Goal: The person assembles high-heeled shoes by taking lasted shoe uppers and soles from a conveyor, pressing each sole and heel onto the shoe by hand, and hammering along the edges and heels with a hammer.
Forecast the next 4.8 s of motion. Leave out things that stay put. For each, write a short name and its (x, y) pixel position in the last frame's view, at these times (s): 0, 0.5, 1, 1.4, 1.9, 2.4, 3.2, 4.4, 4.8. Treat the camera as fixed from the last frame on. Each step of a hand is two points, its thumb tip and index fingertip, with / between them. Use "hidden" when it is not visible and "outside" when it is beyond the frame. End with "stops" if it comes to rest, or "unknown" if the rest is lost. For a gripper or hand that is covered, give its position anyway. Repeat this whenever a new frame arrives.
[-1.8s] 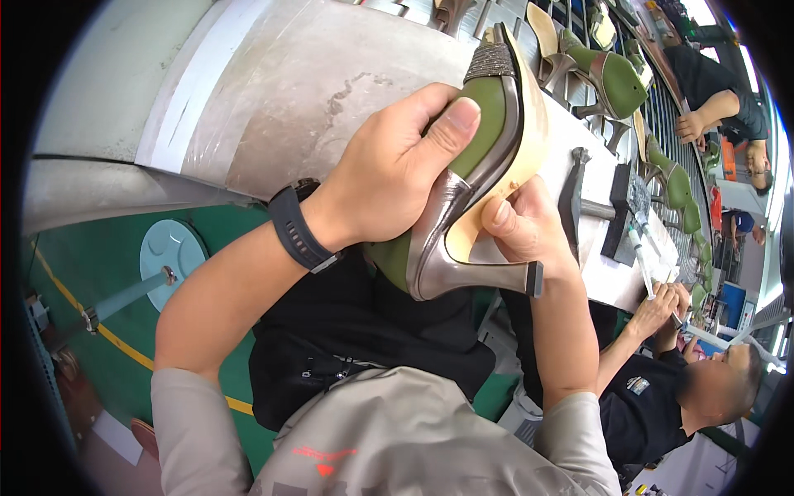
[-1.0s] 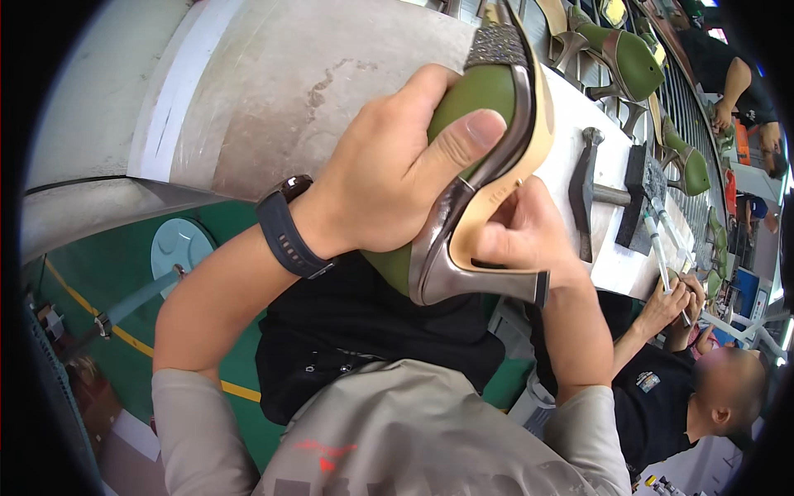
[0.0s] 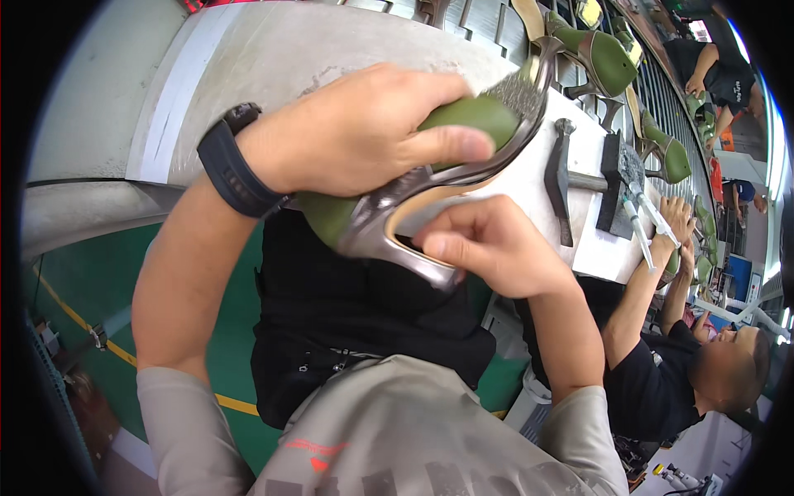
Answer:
high-heeled shoe on green last: (428, 167) (424, 172) (434, 164) (444, 164) (454, 165) (450, 169) (456, 169) (437, 175) (446, 170)
cobbler's hammer: (563, 179) (563, 179) (570, 183) (585, 214) (596, 195) (604, 128) (597, 132) (486, 273) (474, 277)
left hand: (481, 139)/(460, 102) (443, 192)/(462, 108) (465, 189)/(473, 85) (467, 190)/(494, 92) (470, 193)/(496, 97) (473, 199)/(500, 98) (473, 202)/(496, 108) (476, 163)/(463, 132) (483, 151)/(471, 125)
right hand: (424, 239)/(429, 250) (464, 188)/(499, 88) (583, 206)/(577, 167) (559, 190)/(564, 153) (563, 185)/(552, 161) (582, 102)/(567, 95) (585, 111)/(567, 106) (455, 249)/(481, 216) (430, 247)/(456, 212)

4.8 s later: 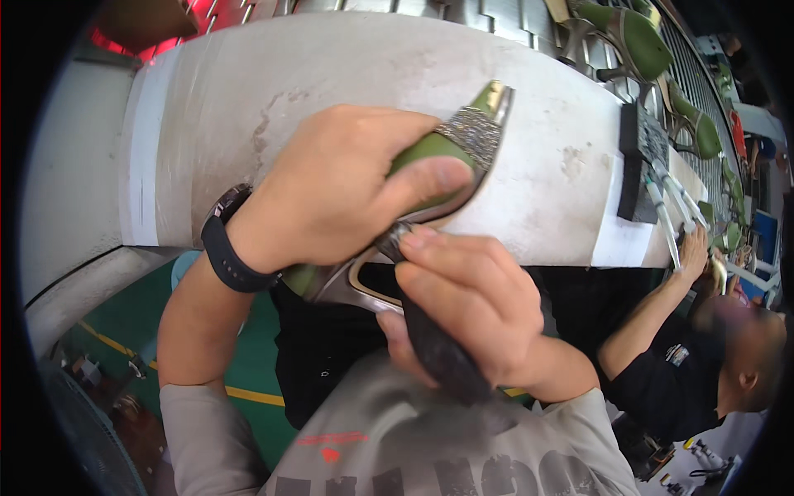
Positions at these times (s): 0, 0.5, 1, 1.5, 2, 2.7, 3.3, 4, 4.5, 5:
high-heeled shoe on green last: (409, 198) (397, 182) (354, 108) (433, 175) (356, 178) (339, 177) (346, 180) (362, 177) (365, 197) (367, 214)
cobbler's hammer: (440, 335) (567, 189) (557, 148) (637, 345) (535, 303) (535, 220) (515, 350) (527, 356) (551, 304) (570, 205)
left hand: (448, 170)/(436, 133) (461, 194)/(443, 123) (542, 259)/outside (558, 283)/(669, 176) (433, 278)/(404, 248) (436, 262)/(389, 235) (424, 260)/(392, 236) (413, 252)/(394, 232) (424, 274)/(415, 260) (418, 282)/(418, 279)
right hand: (397, 297)/(412, 266) (560, 158)/(550, 140) (573, 119)/(557, 110) outside/(684, 413) (498, 355)/(501, 315) (505, 273)/(487, 218) (474, 376)/(474, 318) (456, 375)/(463, 334) (504, 335)/(512, 281) (492, 201)/(479, 187)

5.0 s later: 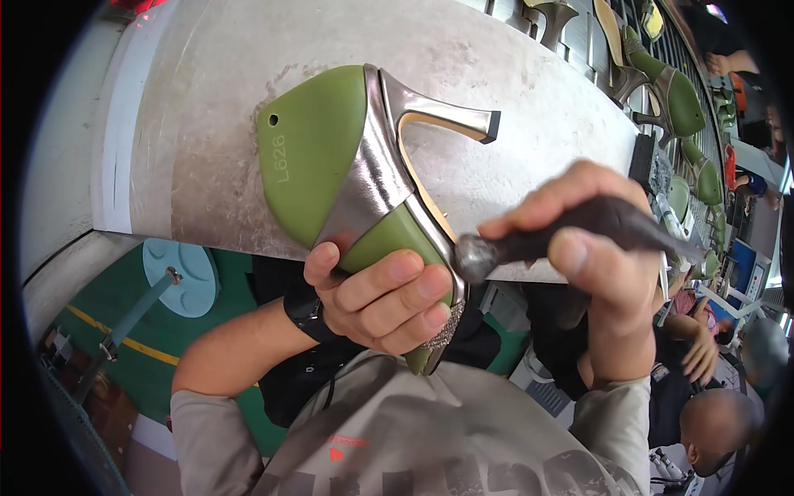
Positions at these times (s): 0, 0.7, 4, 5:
high-heeled shoe on green last: (378, 211) (381, 210) outside outside
cobbler's hammer: (583, 229) (553, 158) (582, 166) (582, 166)
shoe upper on green last: hidden hidden (663, 33) (334, 127)
left hand: (433, 294)/(443, 298) (430, 299)/(445, 298) (332, 197)/(323, 187) (366, 207)/(420, 211)
right hand: (563, 248)/(528, 215) (608, 60)/(550, 84) (681, 54)/(687, 55) (501, 188)/(418, 176)

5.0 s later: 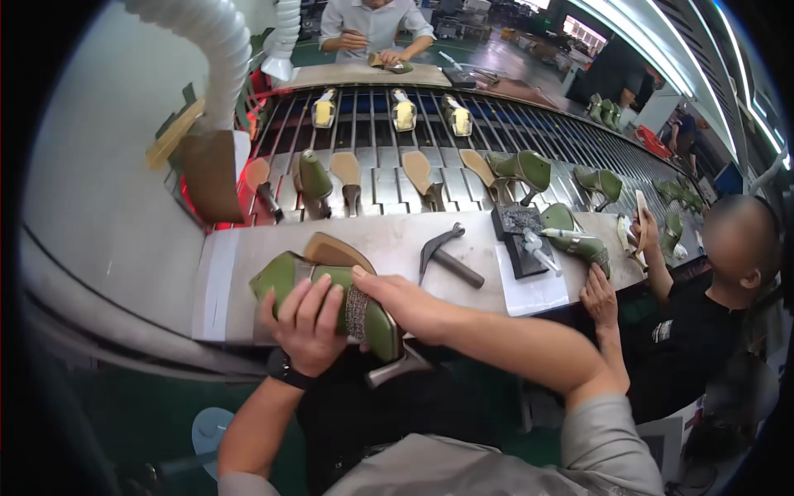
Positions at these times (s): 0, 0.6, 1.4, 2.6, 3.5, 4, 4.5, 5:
shoe upper on green last: (329, 301) (292, 306) (290, 279) (367, 289) (390, 322) (387, 325) (360, 317) (399, 253)
tan sole with metallic heel: (347, 263) (365, 243) (356, 256) (384, 341) (381, 347) (383, 356) (367, 343) (407, 284)
left hand: (336, 301)/(336, 275) (256, 294)/(274, 277) (254, 276)/(264, 249) (331, 301)/(342, 256) (390, 377)/(373, 289) (339, 312)/(375, 298) (346, 258)/(345, 256) (406, 304)/(380, 219)
right hand: (357, 264)/(354, 288) (360, 242)/(384, 230) (366, 283)/(377, 272) (391, 347)/(370, 360) (398, 362)/(383, 373) (391, 370)/(383, 383) (378, 383)/(372, 370) (419, 301)/(399, 286)

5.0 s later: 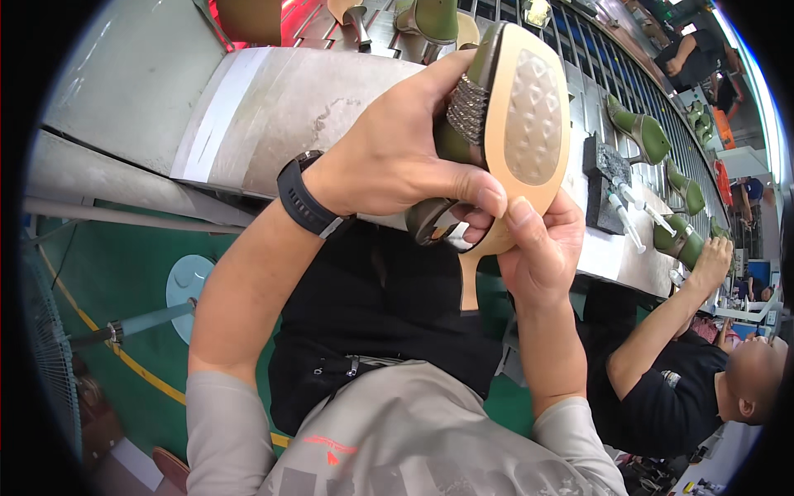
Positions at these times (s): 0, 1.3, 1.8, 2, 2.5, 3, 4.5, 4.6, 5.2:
shoe upper on green last: (465, 136) (446, 127) (371, 208) (358, 217) (361, 227) (404, 233) (411, 198) (410, 199) (400, 180)
tan sole with metallic heel: (515, 167) (505, 148) (347, 269) (336, 280) (353, 285) (410, 299) (432, 250) (431, 253) (412, 221)
left hand: (507, 194)/(509, 63) (504, 188)/(493, 66) (376, 326)/(353, 168) (378, 334)/(342, 186) (387, 339)/(340, 202) (435, 338)/(425, 202) (444, 178)/(451, 160) (445, 178)/(449, 159) (379, 109)/(437, 156)
right hand: (522, 199)/(494, 166) (498, 182)/(474, 172) (403, 275)/(439, 255) (389, 275)/(433, 260) (404, 268)/(436, 260) (463, 235)/(481, 263) (465, 294)/(454, 250) (462, 305)/(445, 261) (442, 244)/(400, 228)

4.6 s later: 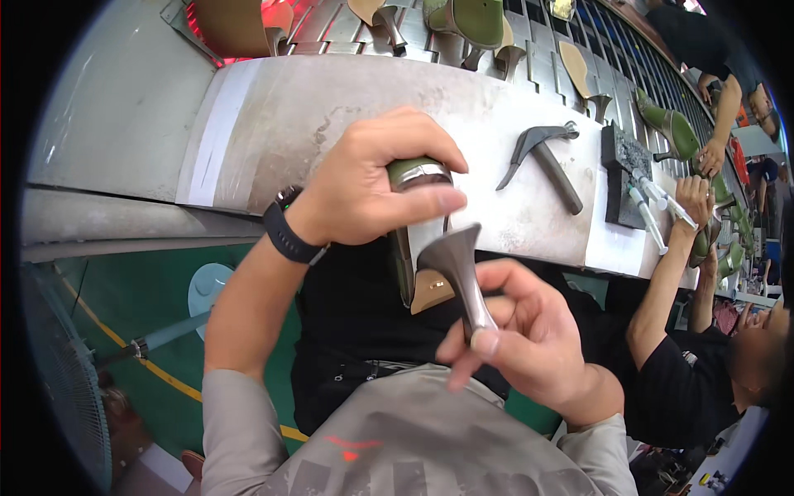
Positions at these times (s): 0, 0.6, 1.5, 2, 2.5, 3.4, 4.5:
shoe upper on green last: (416, 217) (401, 203) (415, 194) (417, 197) (411, 195) (426, 196) (324, 175)
tan sole with metallic heel: (440, 275) (416, 248) (450, 191) (451, 194) (444, 192) (458, 194) (350, 205)
left hand: (451, 191)/(455, 171) (367, 133)/(442, 167) (457, 67)/(469, 90) (457, 78)/(458, 102) (454, 71)/(467, 93) (462, 75)/(469, 88) (325, 235)/(291, 189)
right hand: (474, 331)/(456, 281) (449, 273)/(406, 252) (447, 122)/(497, 142) (454, 138)/(494, 149) (420, 151)/(450, 176) (444, 178)/(489, 184) (359, 198)/(341, 129)

